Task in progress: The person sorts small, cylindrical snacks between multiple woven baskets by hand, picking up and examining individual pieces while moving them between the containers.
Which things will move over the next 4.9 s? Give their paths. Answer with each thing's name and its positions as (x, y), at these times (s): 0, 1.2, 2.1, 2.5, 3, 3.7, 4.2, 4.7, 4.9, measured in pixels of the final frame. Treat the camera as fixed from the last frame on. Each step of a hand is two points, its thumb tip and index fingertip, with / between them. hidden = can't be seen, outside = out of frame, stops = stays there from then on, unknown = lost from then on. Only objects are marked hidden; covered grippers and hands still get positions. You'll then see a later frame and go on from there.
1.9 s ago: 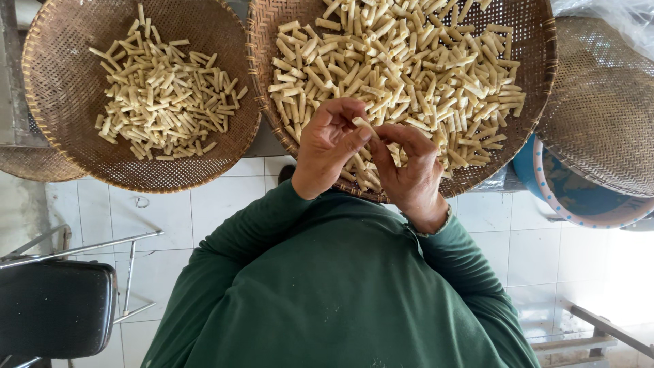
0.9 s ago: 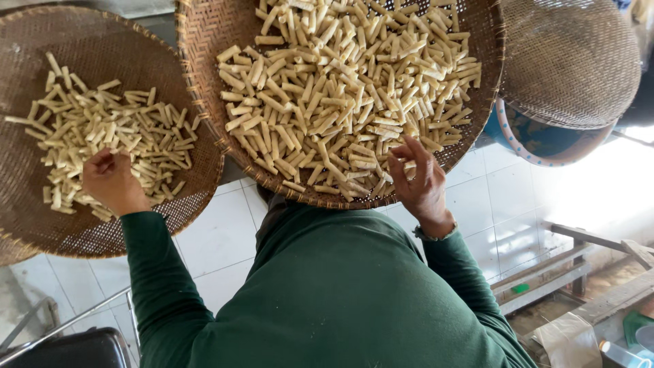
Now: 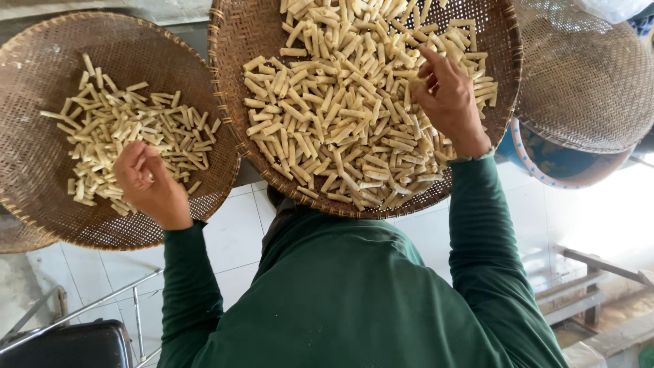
pale cylindrical snack: hidden (372, 93) (438, 115) (456, 126) (460, 131) (460, 138) (452, 136) (451, 148) (448, 135)
left hand: (153, 150)/(145, 145) (374, 108)/(369, 85) (436, 124)/(434, 106) (450, 135)/(441, 116) (448, 142)/(438, 121) (450, 146)/(439, 124) (446, 148)/(434, 126) (451, 146)/(449, 124) (445, 137)/(444, 117)
right hand: (417, 82)/(422, 48) (391, 95)/(391, 74) (454, 128)/(469, 100) (461, 139)/(510, 117) (462, 148)/(503, 119) (466, 149)/(525, 119) (461, 158)/(505, 134) (491, 169)/(536, 145) (502, 194)/(526, 174)

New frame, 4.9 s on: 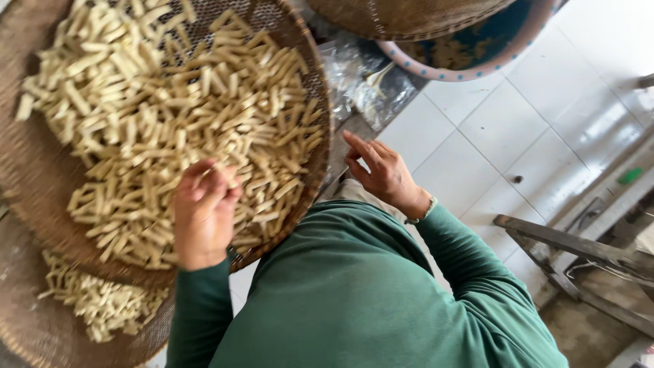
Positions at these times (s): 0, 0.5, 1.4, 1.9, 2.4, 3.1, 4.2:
pale cylindrical snack: (227, 173) (193, 191) (205, 191) (243, 166) (204, 199) (195, 208) (199, 208)
left hand: (219, 181)/(209, 162) (191, 195)/(189, 195) (203, 195)/(196, 191) (239, 178)/(227, 162) (201, 208)/(194, 197) (196, 213)/(200, 201) (190, 223)/(194, 206)
right hand: (352, 159)/(347, 132) (463, 29)/(458, 29) (472, 23)/(460, 25) (315, 145)/(294, 143) (245, 194)/(215, 198) (231, 200)/(182, 222) (232, 197)/(199, 214)

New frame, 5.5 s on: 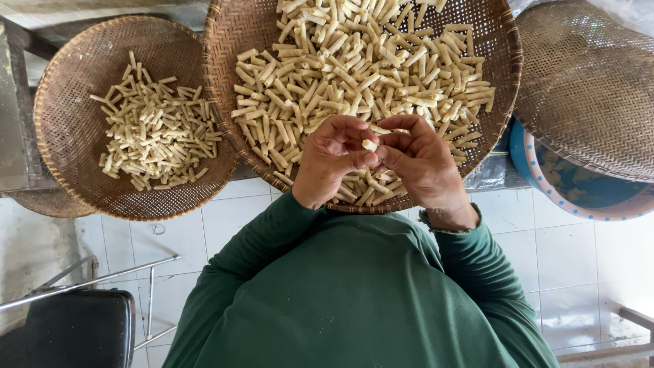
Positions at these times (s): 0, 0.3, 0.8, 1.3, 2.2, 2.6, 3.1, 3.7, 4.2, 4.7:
pale cylindrical snack: (370, 146) (355, 159) (338, 161) (258, 151) hidden hidden hidden hidden hidden hidden
pale cylindrical snack: hidden hidden hidden hidden hidden (416, 144) (375, 152) (332, 149) (335, 141) (298, 144)
left hand: (368, 159)/(363, 130) (357, 170)/(352, 147) (342, 170)/(331, 149) (260, 156)/(242, 145) (160, 145)/(137, 145) (152, 139)/(146, 145) (317, 165)/(322, 149) (328, 156)/(336, 147) (330, 151)/(343, 149) (295, 148)/(297, 142)
right hand: (385, 149)/(384, 126) (372, 163)/(364, 140) (349, 168)/(359, 139) (356, 183)/(363, 152) (417, 146)/(432, 125) (416, 148)/(435, 121) (383, 159)/(400, 128) (358, 168)/(344, 162) (362, 162)/(344, 151) (378, 151)/(373, 135)

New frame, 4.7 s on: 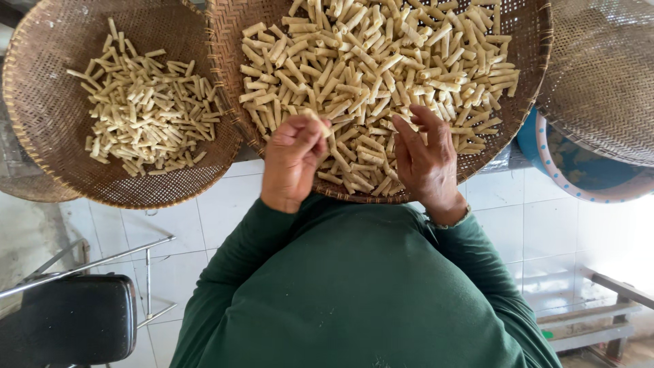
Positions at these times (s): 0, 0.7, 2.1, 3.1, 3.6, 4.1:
left hand: (312, 127)/(314, 121) (128, 139)/(118, 140) (277, 104)/(277, 90) (310, 115)/(292, 87) (359, 116)/(347, 67) (363, 89)/(365, 54)
right hand: (397, 133)/(396, 116) (407, 30)/outside outside (358, 90)/(346, 53) (397, 115)/(426, 50) (402, 76)/(415, 36)

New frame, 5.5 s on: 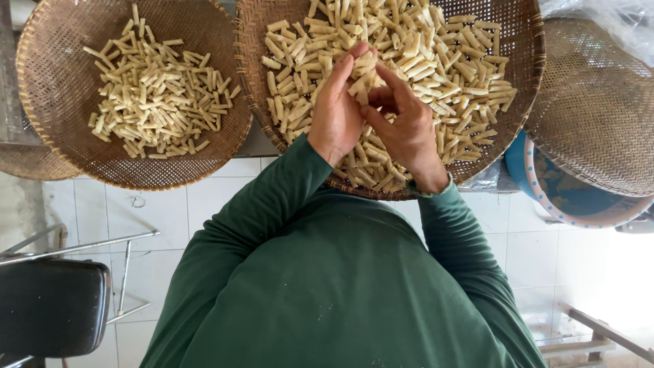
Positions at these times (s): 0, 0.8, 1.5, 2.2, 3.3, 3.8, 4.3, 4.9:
pale cylindrical snack with slanted tip: hidden (394, 78) (369, 83) (375, 109) (373, 118) (371, 118) (374, 120) (394, 122)
left hand: (341, 63)/(364, 50) (387, 91)/(391, 86) (364, 90)/(364, 92) (373, 115)/(371, 119) (370, 125)/(371, 129) (369, 125)/(368, 128) (373, 126)/(371, 128) (393, 130)/(391, 128)
right hand: (367, 110)/(382, 67) (413, 107)/(420, 75) (619, 228)/(608, 206) (596, 184)/(594, 174) (628, 180)/(617, 174) (583, 165)/(583, 157) (585, 184)/(569, 172) (600, 187)/(585, 180)

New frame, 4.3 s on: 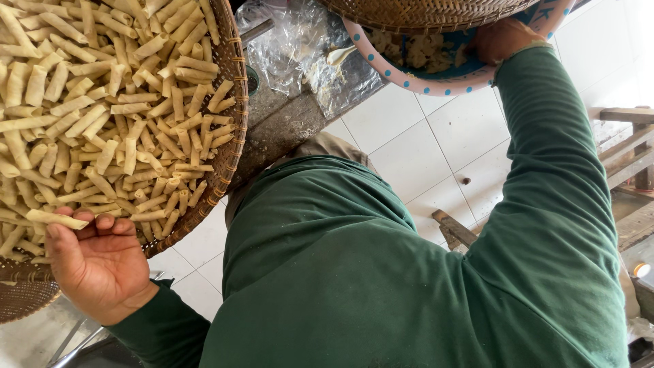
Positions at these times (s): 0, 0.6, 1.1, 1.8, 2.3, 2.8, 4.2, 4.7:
pale cylindrical snack with slanted tip: (57, 219) (60, 223) (48, 229) outside (17, 270) (23, 264) outside outside
left hand: (55, 234)/(70, 226) (61, 238)/(68, 228) (40, 250)/(56, 225) outside (2, 272)/(25, 265) (9, 270)/(33, 257) outside outside
right hand: (486, 50)/(464, 41) (493, 56)/(475, 52) (196, 228)/(150, 240) (41, 263)/outside (77, 238)/(7, 290) (75, 243)/(26, 285) outside outside

